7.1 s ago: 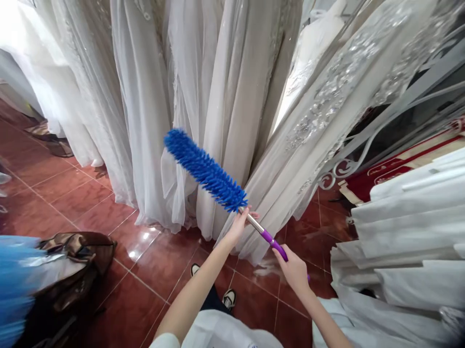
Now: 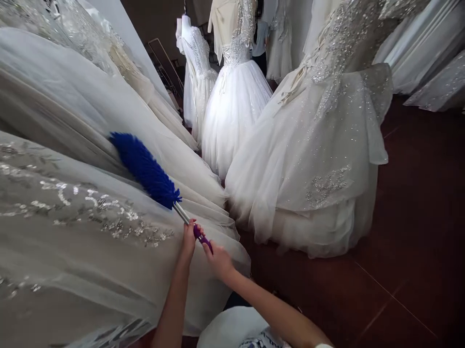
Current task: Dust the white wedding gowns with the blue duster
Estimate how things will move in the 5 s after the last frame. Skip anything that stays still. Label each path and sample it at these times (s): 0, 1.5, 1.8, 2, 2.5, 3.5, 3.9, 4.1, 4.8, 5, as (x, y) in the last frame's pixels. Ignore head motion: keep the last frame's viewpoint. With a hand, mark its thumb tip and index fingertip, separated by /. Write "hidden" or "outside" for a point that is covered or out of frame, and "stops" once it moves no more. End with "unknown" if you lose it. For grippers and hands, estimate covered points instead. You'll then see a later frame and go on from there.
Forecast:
blue duster with purple handle: (166, 191) (241, 196) (234, 181) (262, 147) (245, 210) (263, 224) (265, 208) (302, 166) (299, 231) (293, 191)
left hand: (196, 217)/(197, 221) (258, 203)/(260, 207) (260, 193)/(265, 199) (266, 172)/(272, 178) (266, 215)/(266, 223) (286, 226)/(288, 229) unknown
right hand: (207, 244)/(208, 247) (265, 210)/(265, 221) unknown

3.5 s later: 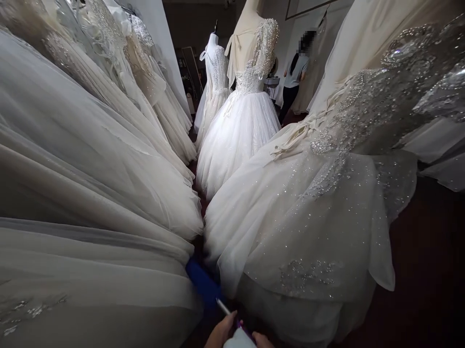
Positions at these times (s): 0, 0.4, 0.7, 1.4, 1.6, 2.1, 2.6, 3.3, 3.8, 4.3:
blue duster with purple handle: (213, 295) (221, 273) (276, 238) (250, 329) (253, 275) (259, 273) (229, 339) (343, 335) (215, 274) (273, 320)

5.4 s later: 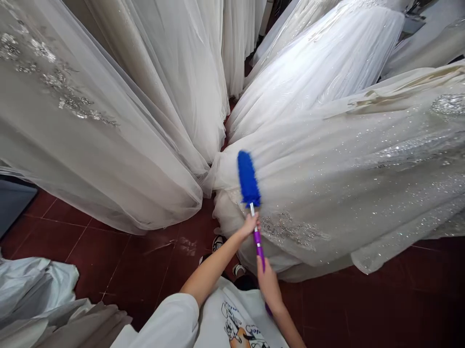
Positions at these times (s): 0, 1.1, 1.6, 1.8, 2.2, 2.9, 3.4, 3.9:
blue duster with purple handle: (251, 195) (203, 240) (265, 228) (244, 267) (278, 263) (258, 288) (217, 219) (236, 262)
left hand: (261, 212)/(259, 215) (225, 249)/(223, 253) (276, 258)/(275, 262) (258, 278)/(261, 282) (311, 302)/(309, 306) (273, 291)/(278, 296) (235, 259)/(231, 250) (250, 271)/(250, 277)
right hand: (256, 257)/(252, 262) (235, 287)/(234, 293) (283, 313)/(281, 306) (274, 324)/(273, 323) outside (310, 337)/(306, 331) (247, 306)/(241, 299) (251, 304)/(249, 319)

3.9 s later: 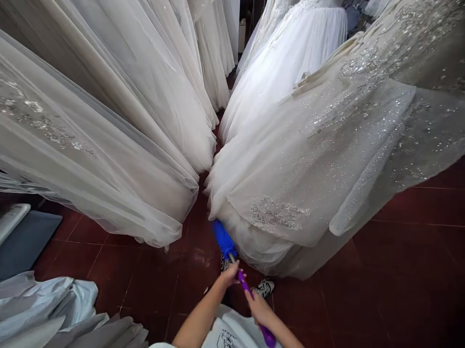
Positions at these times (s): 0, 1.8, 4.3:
blue duster with purple handle: (228, 249) (187, 198) (206, 260)
left hand: (243, 257)/(244, 263) (205, 237)/(213, 236) (221, 269)/(227, 274)

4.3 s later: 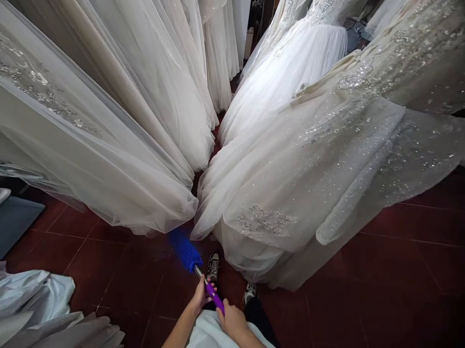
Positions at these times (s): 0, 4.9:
blue duster with purple handle: (193, 261) (417, 246)
right hand: (220, 307)/(221, 304) (447, 210)/(432, 207)

